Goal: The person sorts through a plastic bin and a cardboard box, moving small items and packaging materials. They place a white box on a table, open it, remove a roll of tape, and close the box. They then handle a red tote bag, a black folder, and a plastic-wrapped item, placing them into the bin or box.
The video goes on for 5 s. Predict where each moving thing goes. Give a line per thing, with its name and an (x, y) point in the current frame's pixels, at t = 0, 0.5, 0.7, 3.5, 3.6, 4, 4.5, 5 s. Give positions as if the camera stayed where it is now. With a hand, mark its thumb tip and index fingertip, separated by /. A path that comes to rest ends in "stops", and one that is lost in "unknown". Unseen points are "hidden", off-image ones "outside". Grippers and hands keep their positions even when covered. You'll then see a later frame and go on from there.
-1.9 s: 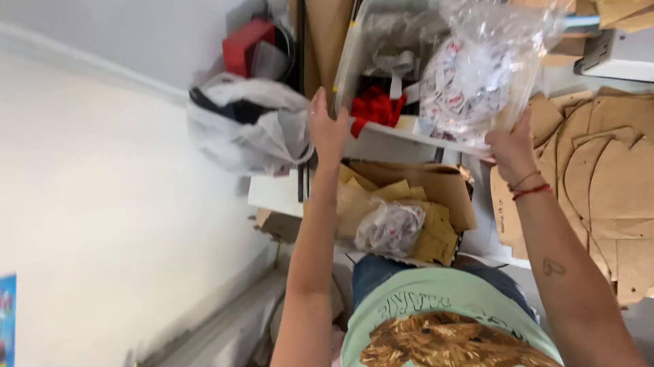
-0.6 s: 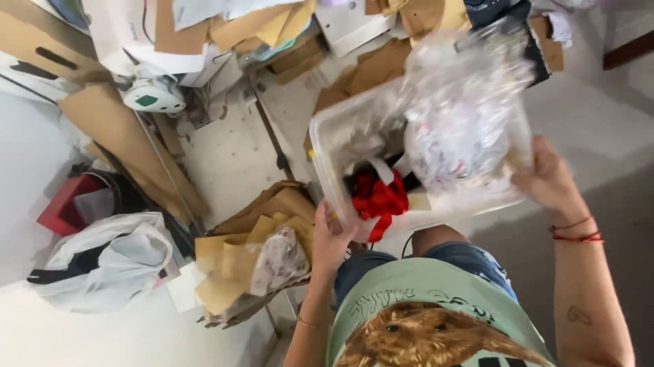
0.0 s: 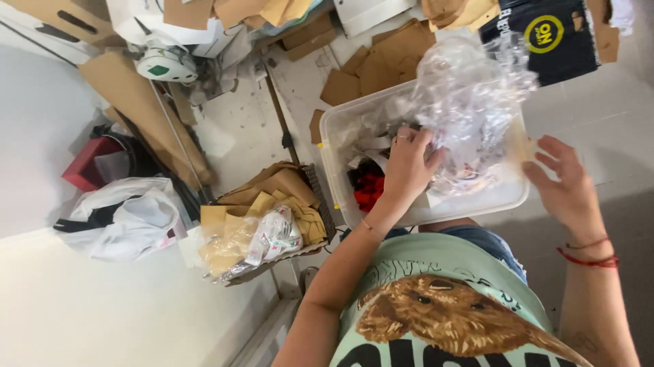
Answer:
clear bag of printed white labels: (470, 122) (236, 92) (266, 77) (285, 114) stops
bundled white plastic bag: hidden (462, 157) (462, 157) (534, 159) (532, 158) (507, 150) (461, 145) (453, 137)
small white box with blue scribbles: hidden (427, 191) (427, 191) (360, 167) (358, 167) (349, 163) (372, 163) (391, 180)
left hand: (441, 149)/(429, 148) (228, 150)/(199, 136) (263, 131)/(258, 127) (357, 175)/(348, 150) (355, 174)/(346, 151) (340, 174)/(328, 152) (353, 178)/(347, 151) (392, 162)/(396, 141)
right hand: (529, 167)/(543, 140) (558, 143)/(559, 129) (536, 148)/(529, 136) (586, 188)/(573, 183) (586, 188)/(573, 183) (520, 169)/(526, 161) (465, 183)/(449, 172) (420, 171)/(404, 154)

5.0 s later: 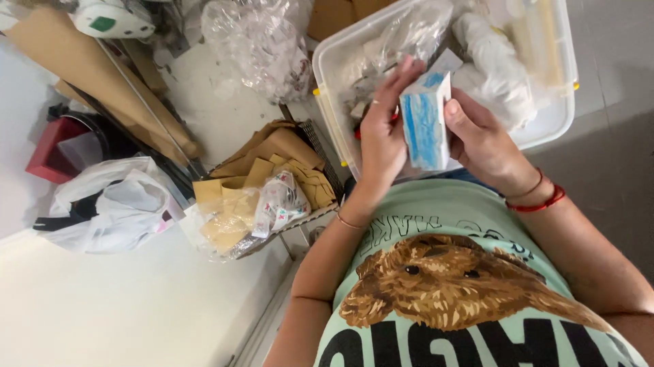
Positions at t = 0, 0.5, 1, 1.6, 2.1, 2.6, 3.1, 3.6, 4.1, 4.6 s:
small white box with blue scribbles: (426, 122) (451, 109) (447, 127) (448, 121) (448, 125) (400, 115) (400, 115) (400, 115) hidden hidden
red ribbon: (362, 131) (362, 131) (362, 131) (362, 131) (396, 131) (405, 121) (412, 149) (385, 118) (396, 163) (396, 163)
crumpled clear plastic bag: (404, 41) (404, 41) (404, 41) (404, 41) (404, 41) (404, 41) (404, 41) (404, 41) (388, 73) (437, 111)
left hand: (410, 101)/(416, 68) (422, 108)/(420, 63) (399, 108)/(419, 80) (398, 116)/(390, 90) (374, 150)/(378, 156) (458, 154)/(438, 137) (414, 165)/(408, 172) (347, 91)/(340, 58) (376, 133)/(382, 115) (263, 81)/(257, 59)
right hand: (450, 107)/(423, 88) (453, 134)/(460, 72) (489, 134)/(490, 105) (448, 154)/(472, 77) (479, 126)/(465, 127) (433, 107)/(423, 104) (402, 123)/(394, 125) (379, 142)/(359, 139) (407, 97)/(402, 71) (512, 87)/(486, 89)

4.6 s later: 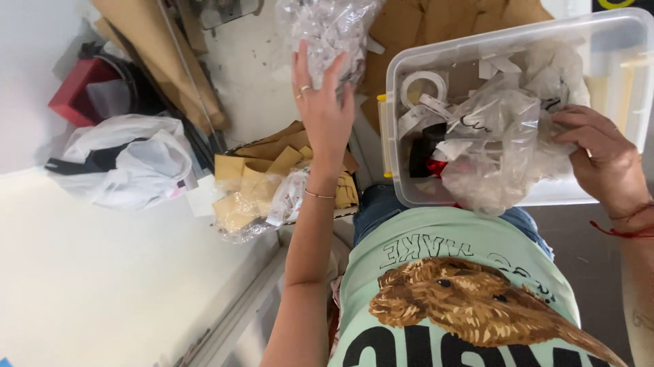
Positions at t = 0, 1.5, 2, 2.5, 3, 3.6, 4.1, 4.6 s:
clear bag of printed white labels: (327, 39) (327, 39) (327, 39) (327, 39) (327, 39) (351, 25) (421, 72) hidden
crumpled clear plastic bag: (496, 148) (497, 155) (493, 151) (451, 77) stops
roll of white label tape: (423, 90) (478, 110) (397, 80) (366, 108) (415, 125) (352, 48) hidden hidden
left hand: (340, 80)/(347, 59) (460, 111)/(453, 107) (395, 88)/(381, 83) (361, 112)/(351, 113) (414, 144)/(408, 122) (348, 72)/(351, 32) (476, 164)/(508, 94) (635, 275)/(628, 229)
right hand: (580, 145)/(555, 140) (521, 170)/(518, 155) (500, 155)/(512, 157) (427, 102)/(423, 86) (427, 140)/(435, 120) (575, 91)/(574, 70) (581, 108)/(566, 73) unknown

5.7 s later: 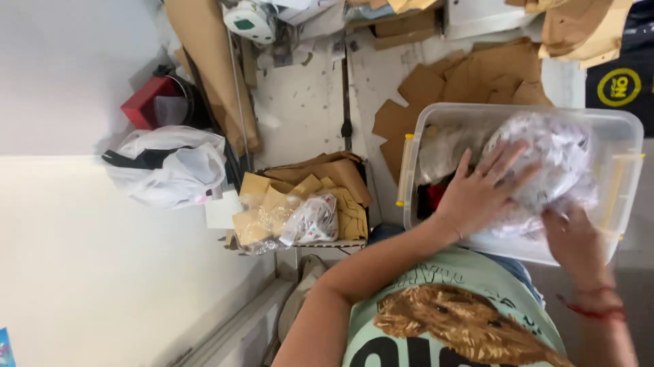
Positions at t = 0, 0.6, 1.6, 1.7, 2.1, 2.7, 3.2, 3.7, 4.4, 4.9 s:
clear bag of printed white labels: (540, 171) (539, 186) (546, 171) stops
light blue printed fabric: hidden outside outside outside (541, 199) (470, 172) (470, 180) stops
white cardboard box with lid: (301, 12) (301, 12) (301, 12) (301, 12) (301, 12) (301, 12) (301, 12) (301, 12) (301, 12) outside
left hand: (512, 209)/(537, 171) (505, 159)/(518, 155) outside outside (530, 219)/(542, 181) (428, 173)/(453, 175) (385, 154)/(389, 142) (299, 16)/(297, 26) (313, 5)/(309, 11) outside/(299, 8)
right hand: (555, 215)/(557, 223) (549, 175)/(565, 150) (554, 190)/(578, 153) (568, 189)/(600, 152) (544, 210)/(563, 183) (446, 268)/(434, 220) (462, 245)/(451, 221) (455, 213)/(446, 192) (462, 182)/(455, 163) (459, 184)/(454, 164)

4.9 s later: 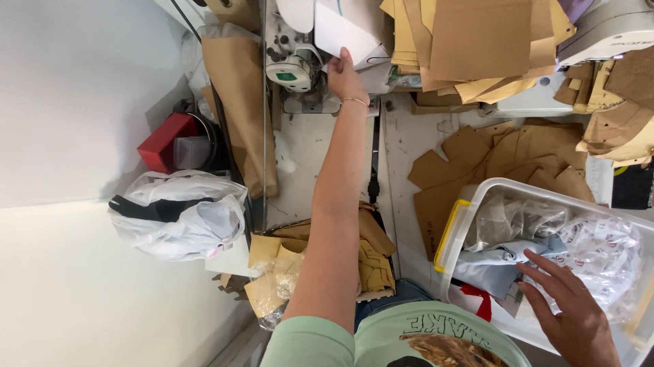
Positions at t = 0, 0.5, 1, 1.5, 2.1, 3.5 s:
white cardboard box with lid: (349, 36) (349, 50) (355, 125) (508, 180) outside outside
printed instruction leaflet: hidden hidden hidden (509, 199) outside outside
wrapped pair of white paper rolls: hidden hidden hidden (427, 211) outside outside
left hand: (342, 52)/(347, 63) (327, 68)/(330, 75) (365, 183)/(362, 194) outside outside outside
right hand: (525, 291)/(520, 269) (517, 285)/(507, 264) (421, 249)/(477, 194) (499, 251)/(529, 241) outside outside

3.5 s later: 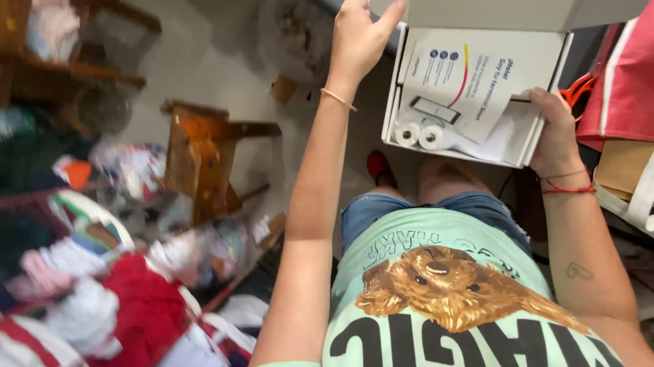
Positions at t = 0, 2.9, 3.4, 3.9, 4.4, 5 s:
white cardboard box with lid: (475, 92) outside outside outside outside outside
printed instruction leaflet: (460, 87) outside outside stops
wrapped pair of white paper rolls: (420, 136) (427, 92) stops
left hand: (397, 4)/outside outside outside outside outside outside
right hand: (532, 95)/(517, 86) outside outside outside outside (534, 86)/(523, 95)

